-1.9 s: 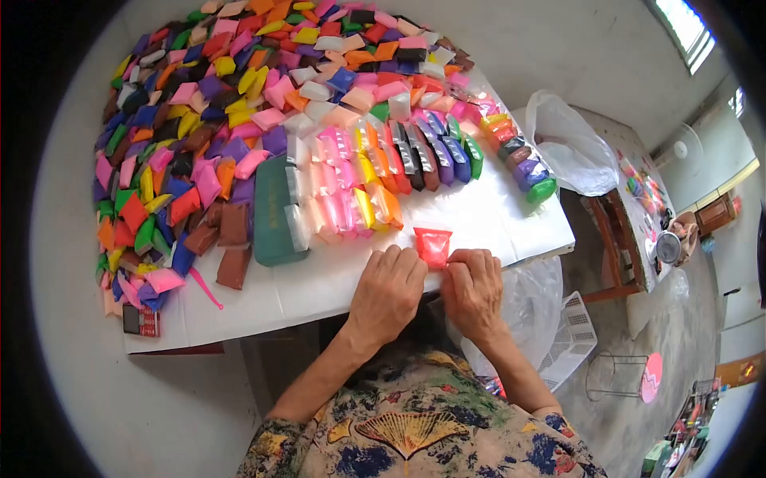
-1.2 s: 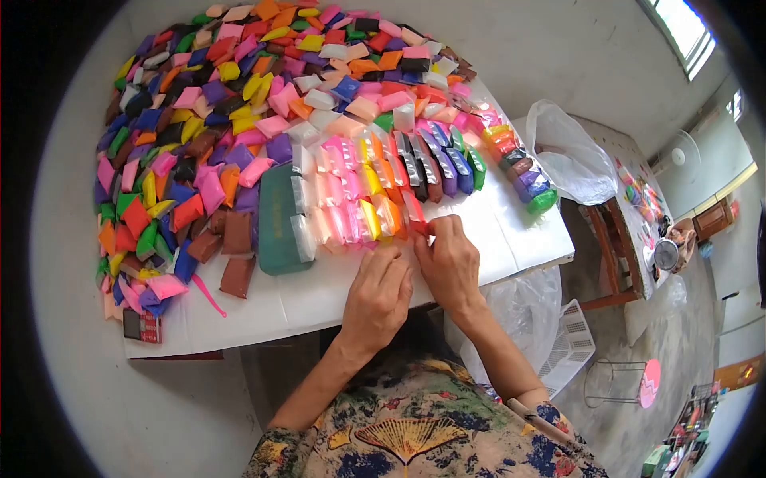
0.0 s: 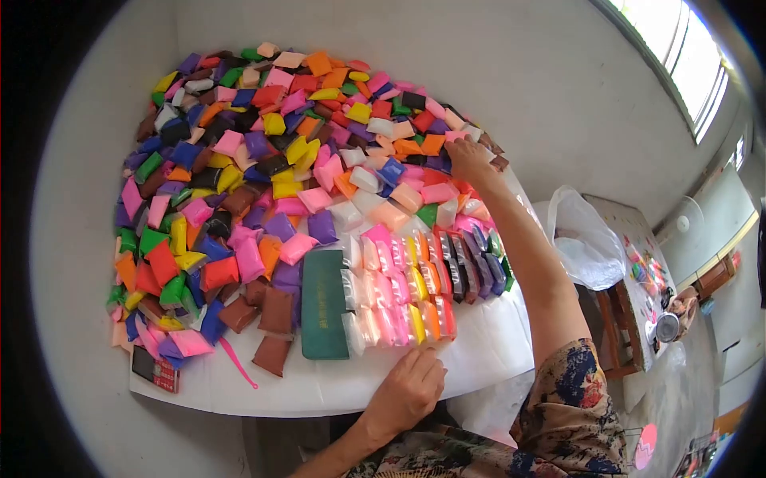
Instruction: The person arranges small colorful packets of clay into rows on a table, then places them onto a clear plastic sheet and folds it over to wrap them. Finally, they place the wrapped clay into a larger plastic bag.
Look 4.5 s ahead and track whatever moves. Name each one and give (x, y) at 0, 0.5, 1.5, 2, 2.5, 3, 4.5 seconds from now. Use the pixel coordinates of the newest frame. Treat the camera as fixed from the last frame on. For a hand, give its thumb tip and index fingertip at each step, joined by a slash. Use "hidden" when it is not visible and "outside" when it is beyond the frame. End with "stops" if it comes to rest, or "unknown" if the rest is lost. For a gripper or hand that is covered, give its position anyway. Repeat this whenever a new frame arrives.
black clay packet: (475, 174) (502, 205) (478, 353) (485, 349) (484, 354) (492, 330) (491, 334)
left hand: (441, 377)/(437, 369) (440, 375)/(439, 368) (460, 371)/(464, 352) (463, 368)/(463, 365) (463, 371)/(463, 367) (451, 363)/(456, 351) (453, 368)/(454, 362)
right hand: (461, 165)/(449, 151) (511, 216)/(501, 188) (481, 373)/(477, 351) (485, 374)/(495, 371) (491, 365)/(517, 337) (482, 339)/(503, 327) (485, 348)/(498, 327)

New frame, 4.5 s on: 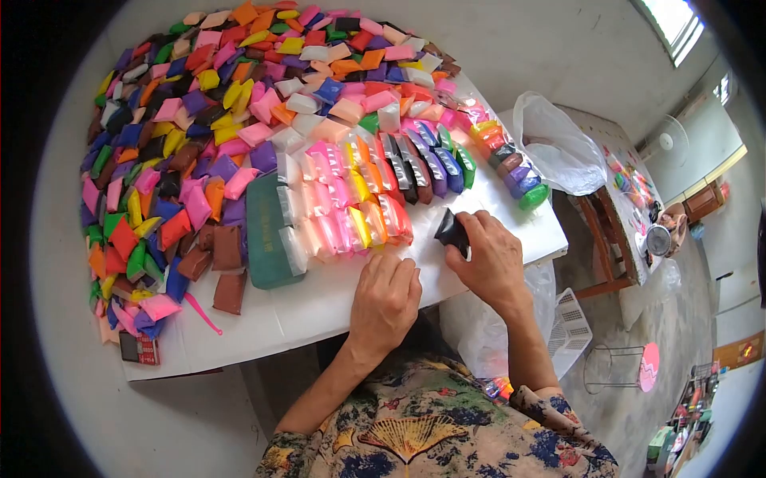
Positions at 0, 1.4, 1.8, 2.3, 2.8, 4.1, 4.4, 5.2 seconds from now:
black clay packet: (452, 233) (411, 211) stops
red clay packet: hidden hidden hidden hidden hidden (347, 46) (342, 67) (345, 82)
left hand: (412, 275)/(411, 267) (400, 289)/(399, 279) stops
right hand: (449, 250)/(460, 225) (456, 191)/(455, 170) (389, 65)/(382, 64) (358, 53)/(358, 44) (363, 48)/(350, 37) (354, 50)/(340, 33) (352, 81)/(338, 60) (291, 61)/(289, 56)

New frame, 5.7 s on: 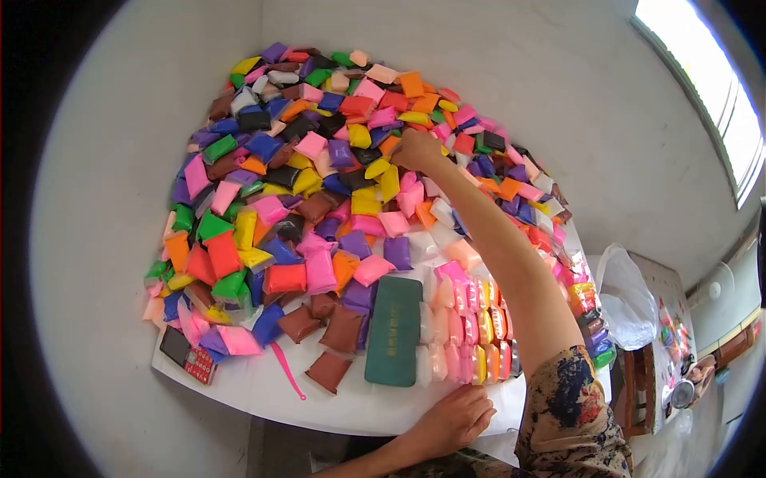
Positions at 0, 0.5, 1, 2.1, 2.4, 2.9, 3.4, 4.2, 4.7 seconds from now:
brown clay packet: hidden (530, 281) (528, 400) (530, 401) (536, 398) (546, 368) (529, 362) stops
left hand: (491, 418)/(488, 411) (489, 417)/(486, 411) (488, 417)/(491, 411) (504, 417)/(509, 414) (514, 423)/(515, 418) (520, 412)/(533, 401) (510, 419)/(518, 407) (492, 413)/(497, 405) (492, 418)/(494, 410)
right hand: (396, 159)/(403, 147) (542, 276)/(536, 246) (517, 415)/(537, 389) (527, 421)/(533, 420) (529, 419)/(542, 408) (536, 384)/(544, 364) (531, 380)/(538, 351) (529, 383)/(547, 361) (459, 285)/(457, 274)

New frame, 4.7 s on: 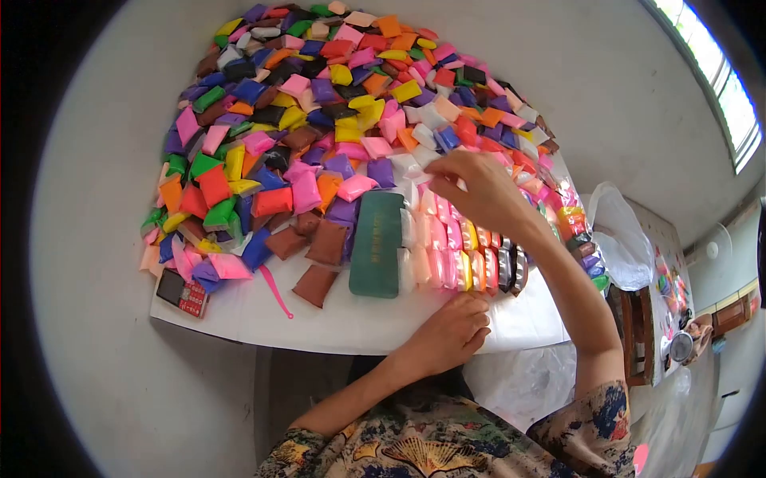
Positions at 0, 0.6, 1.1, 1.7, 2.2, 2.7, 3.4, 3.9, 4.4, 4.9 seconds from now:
purple clay packet: (381, 173) (374, 168) (539, 253) (531, 318) (533, 315) (533, 320) (529, 330) (529, 331) (530, 330) (549, 326)
left hand: (484, 333)/(484, 325) (486, 331)/(486, 319) (485, 330)/(484, 322) (485, 330)/(489, 322) (490, 332)/(493, 323) (494, 335)/(500, 320) (505, 350)/(516, 330) (507, 345)/(514, 334) (505, 346)/(509, 344) (526, 355)/(534, 346)
right hand: (434, 182)/(434, 175) (385, 183)/(370, 160) (543, 246)/(538, 209) (528, 335)/(546, 305) (525, 337)/(545, 306) (534, 332)/(548, 322) (516, 355)/(541, 332) (520, 356)/(536, 350) (526, 354)/(533, 352) (533, 344)/(550, 321)

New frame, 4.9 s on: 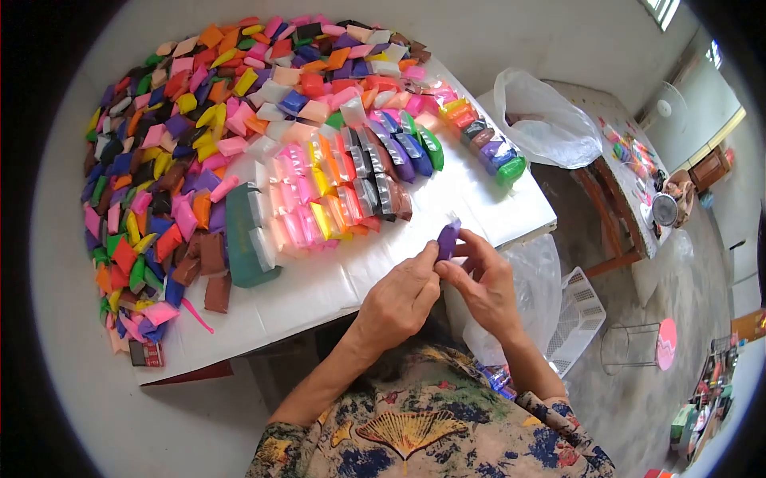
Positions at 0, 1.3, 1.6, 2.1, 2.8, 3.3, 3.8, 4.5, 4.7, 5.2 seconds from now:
purple clay packet: (448, 240) (407, 186) stops
blue clay packet: (293, 103) (293, 103) (287, 104) (295, 90) (443, 242) (428, 253) (446, 241) (452, 232) (457, 226) (426, 185)
left hand: (430, 283)/(432, 271) (382, 274)/(380, 261) (379, 275)/(376, 262) (380, 275)/(375, 259) (378, 277)/(376, 266) (415, 275)/(412, 255) (428, 268)/(424, 260) (440, 272)/(436, 263) (439, 271)/(439, 255) (428, 259)/(432, 241)
right hand: (436, 267)/(452, 233) (409, 169)/(408, 142) (284, 115)/(282, 96) (295, 85)/(282, 73) (448, 232)/(450, 201) (428, 267)/(428, 226) (455, 271)/(465, 256) (454, 261)/(468, 240) (445, 250)/(458, 220) (437, 207)/(434, 175)

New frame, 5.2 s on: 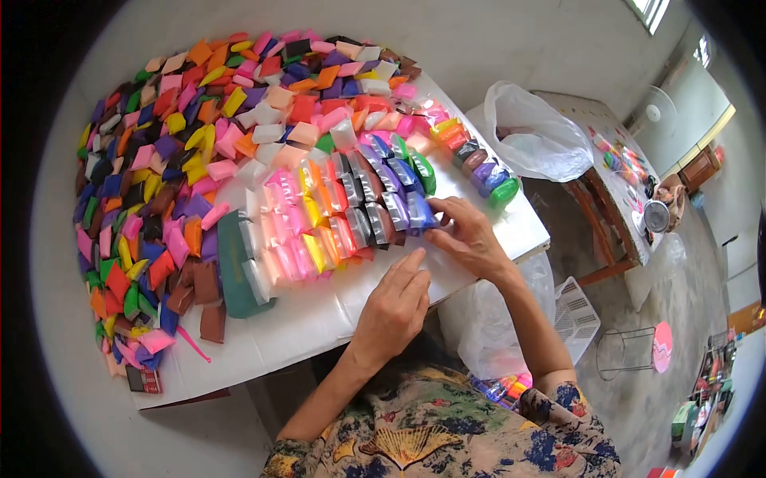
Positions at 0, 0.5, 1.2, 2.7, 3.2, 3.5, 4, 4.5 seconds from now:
green clay packet: (108, 268) (108, 268) (108, 268) (391, 268) (408, 282) (408, 280) (425, 281) (420, 279)
left hand: (422, 288)/(426, 271) (426, 296)/(425, 282) (383, 300)/(377, 292) (372, 306)/(366, 307) (371, 300)/(368, 297) (372, 299)/(371, 294) (401, 313)/(403, 291) (391, 296)/(403, 261)
right hand: (430, 234)/(427, 201) (426, 226)/(431, 206) (282, 239)/(256, 213) (404, 287)/(381, 245) (414, 307)/(405, 266) (405, 301)/(408, 262) (421, 304)/(442, 261) (424, 310)/(430, 268)

